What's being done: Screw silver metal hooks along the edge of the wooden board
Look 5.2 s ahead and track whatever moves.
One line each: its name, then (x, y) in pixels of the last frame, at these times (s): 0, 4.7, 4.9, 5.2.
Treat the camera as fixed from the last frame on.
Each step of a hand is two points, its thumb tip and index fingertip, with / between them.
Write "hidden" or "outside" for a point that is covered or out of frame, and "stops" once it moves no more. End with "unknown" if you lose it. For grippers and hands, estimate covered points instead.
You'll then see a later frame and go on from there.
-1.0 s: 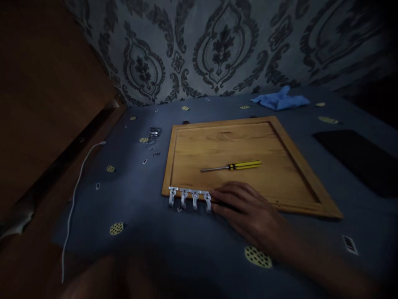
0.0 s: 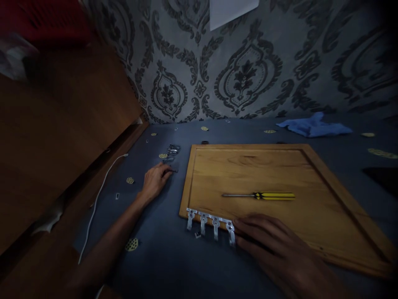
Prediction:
right hand: (250, 246)/(231, 238) (236, 244)/(225, 239) (237, 249)/(227, 238) (240, 249)/(229, 240)

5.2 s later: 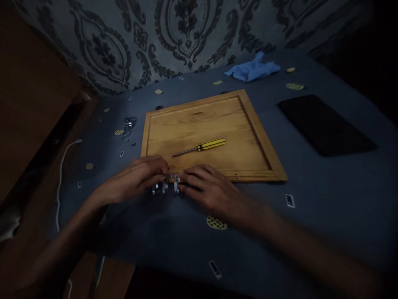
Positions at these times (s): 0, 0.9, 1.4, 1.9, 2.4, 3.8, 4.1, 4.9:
left hand: (168, 174)/(165, 180) (176, 177)/(174, 182) (176, 177)/(173, 181) (176, 177)/(174, 181) (175, 181)/(174, 173) (179, 196)/(175, 171) stops
right hand: (184, 192)/(178, 188) (185, 189)/(179, 187) (185, 188)/(179, 187) (185, 188)/(180, 188) (183, 191)/(179, 188) (187, 185)/(173, 181) (188, 186)/(171, 178) (197, 174)/(179, 165)

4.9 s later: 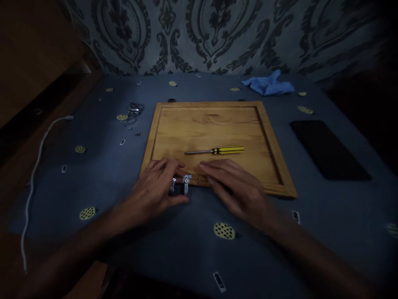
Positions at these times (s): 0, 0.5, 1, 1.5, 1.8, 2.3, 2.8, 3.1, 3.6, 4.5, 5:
yellow and black screwdriver: (217, 151) (217, 151) (242, 145) (223, 166) (220, 168) (214, 172) (195, 165) (183, 159) (188, 161) (195, 161) (193, 162)
right hand: (213, 177)/(198, 164) (231, 154)/(228, 153) (225, 135)/(238, 132) (210, 161)/(216, 161) (207, 166)/(212, 161) (199, 174)/(203, 166) (177, 172)/(190, 166) (175, 166)/(171, 147) (180, 168)/(185, 150) (190, 155)/(193, 148) (185, 161)/(188, 154)

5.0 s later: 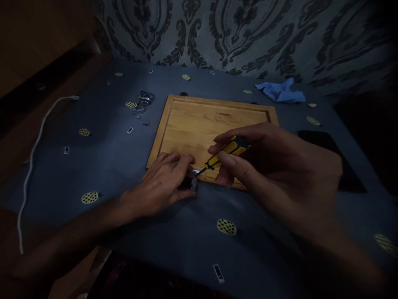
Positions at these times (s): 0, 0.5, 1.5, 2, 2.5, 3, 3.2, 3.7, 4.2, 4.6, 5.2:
yellow and black screwdriver: (223, 154) (219, 159) (226, 155) (218, 156) (215, 157) (231, 153) (232, 152) (222, 156) (215, 164) (204, 153) (209, 155)
right hand: (212, 153)/(217, 145) (206, 160)/(222, 153) (217, 152)/(221, 140) (212, 156)/(215, 144) (209, 165)/(200, 144) (215, 153)/(238, 144) (214, 154)/(235, 145) (207, 161)/(222, 153) (206, 172)/(201, 167) (192, 161)/(188, 148) (203, 161)/(192, 152)

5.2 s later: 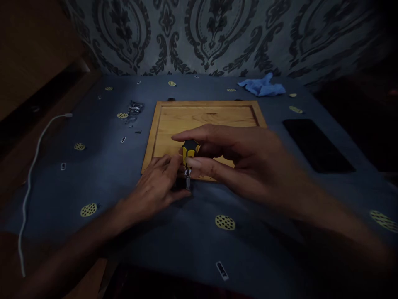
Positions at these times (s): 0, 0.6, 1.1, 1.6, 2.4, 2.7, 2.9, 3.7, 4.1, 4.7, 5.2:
yellow and black screwdriver: (189, 154) (198, 149) (194, 149) (188, 153) (198, 147) (199, 149) (197, 150) (191, 153) (193, 152) (196, 154) (195, 154)
right hand: (184, 160)/(173, 153) (182, 150)/(202, 148) (181, 150)/(198, 151) (182, 160)/(175, 150) (182, 152)/(203, 143) (186, 147)/(205, 144) (185, 147)/(202, 145) (182, 156)/(178, 143) (177, 156)/(191, 152) (180, 159)/(201, 157) (179, 157)/(200, 157)

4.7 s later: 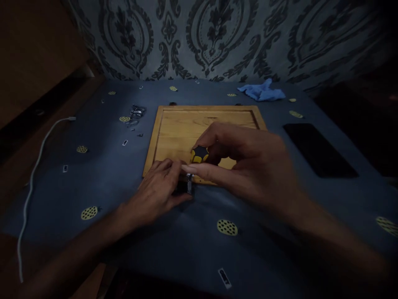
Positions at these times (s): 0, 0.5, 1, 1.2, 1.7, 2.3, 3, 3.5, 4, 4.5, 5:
yellow and black screwdriver: (197, 158) (197, 159) (204, 153) (201, 153) (201, 155) (201, 153) (201, 154) (192, 158) (212, 144) (213, 156) (209, 159)
right hand: (182, 163)/(202, 161) (180, 161)/(201, 161) (187, 147)/(216, 154) (183, 150)/(213, 157) (184, 153)/(208, 156) (183, 152)/(210, 155) (186, 152)/(208, 157) (184, 168)/(181, 160) (195, 138)/(225, 141) (198, 155)/(228, 151) (198, 155)/(220, 153)

